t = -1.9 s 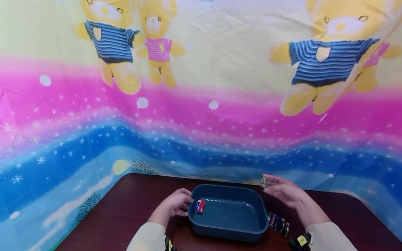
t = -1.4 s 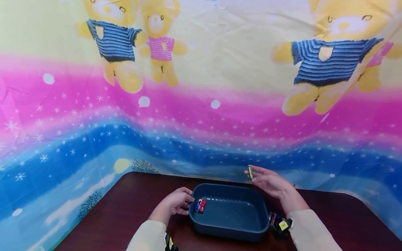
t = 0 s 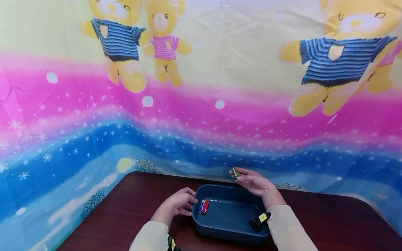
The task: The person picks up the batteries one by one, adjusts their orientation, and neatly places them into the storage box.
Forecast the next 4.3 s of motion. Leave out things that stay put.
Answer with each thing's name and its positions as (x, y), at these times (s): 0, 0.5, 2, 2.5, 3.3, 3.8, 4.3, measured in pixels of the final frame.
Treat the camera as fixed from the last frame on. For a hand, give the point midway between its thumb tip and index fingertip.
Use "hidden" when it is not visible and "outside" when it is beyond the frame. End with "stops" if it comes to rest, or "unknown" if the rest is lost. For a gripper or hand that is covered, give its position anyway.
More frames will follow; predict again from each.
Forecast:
green battery: (235, 173) (230, 176) (223, 185) (222, 192) (217, 201) (217, 206) (215, 207)
right hand: (239, 173) (233, 176) (224, 184) (223, 191) (219, 201) (218, 205) (217, 207)

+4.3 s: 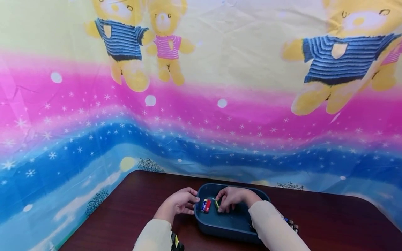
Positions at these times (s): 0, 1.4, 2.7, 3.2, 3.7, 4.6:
black and gold battery: hidden hidden (293, 227) (297, 230) (297, 230) (301, 214)

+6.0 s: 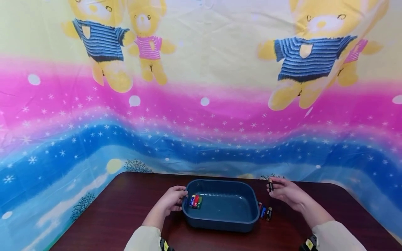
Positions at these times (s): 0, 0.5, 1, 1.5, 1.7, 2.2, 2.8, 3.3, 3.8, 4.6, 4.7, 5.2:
black and gold battery: (271, 185) (260, 180) (253, 177) (244, 172) (240, 172) (230, 171) (224, 173) (218, 176) (209, 185) (205, 197) stops
right hand: (273, 186) (263, 181) (255, 177) (246, 173) (242, 171) (232, 171) (226, 174) (220, 178) (211, 186) (208, 198) stops

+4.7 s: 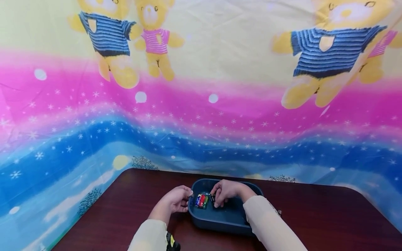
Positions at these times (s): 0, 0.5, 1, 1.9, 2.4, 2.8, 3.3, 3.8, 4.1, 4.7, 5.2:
black and gold battery: (212, 199) (211, 200) (211, 201) (211, 207) stops
black battery: (279, 218) (279, 218) (279, 218) (279, 218) (279, 218) (279, 218) (282, 219) (287, 218) (287, 209) (286, 190) (285, 188)
right hand: (215, 200) (213, 202) (213, 202) (218, 190) (252, 176) (285, 206) (285, 217) (291, 220) (291, 211) (289, 189) (288, 187)

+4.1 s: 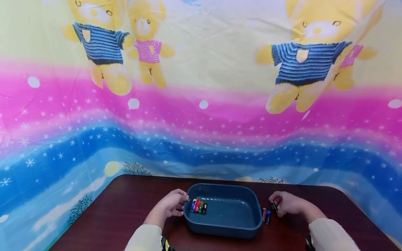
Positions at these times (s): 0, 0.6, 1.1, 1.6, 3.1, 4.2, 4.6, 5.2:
black battery: (274, 207) (272, 189) (272, 187) (263, 183) (236, 176) (220, 189) (214, 201) (210, 206)
right hand: (278, 209) (276, 188) (274, 186) (266, 183) (238, 175) (221, 188) (216, 203) (212, 207)

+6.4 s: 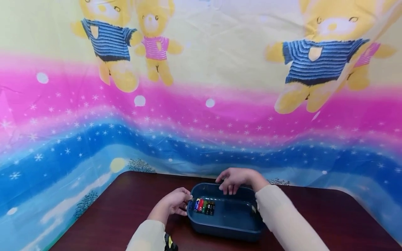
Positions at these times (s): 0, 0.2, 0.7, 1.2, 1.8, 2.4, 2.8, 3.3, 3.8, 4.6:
blue and black battery: hidden (274, 219) (274, 219) (274, 219) (274, 219) (274, 218) (274, 210) (273, 196) (272, 193) (265, 184)
right hand: (222, 187) (241, 179) (275, 199) (278, 210) (277, 222) (277, 222) (278, 214) (275, 197) (273, 192) (268, 184)

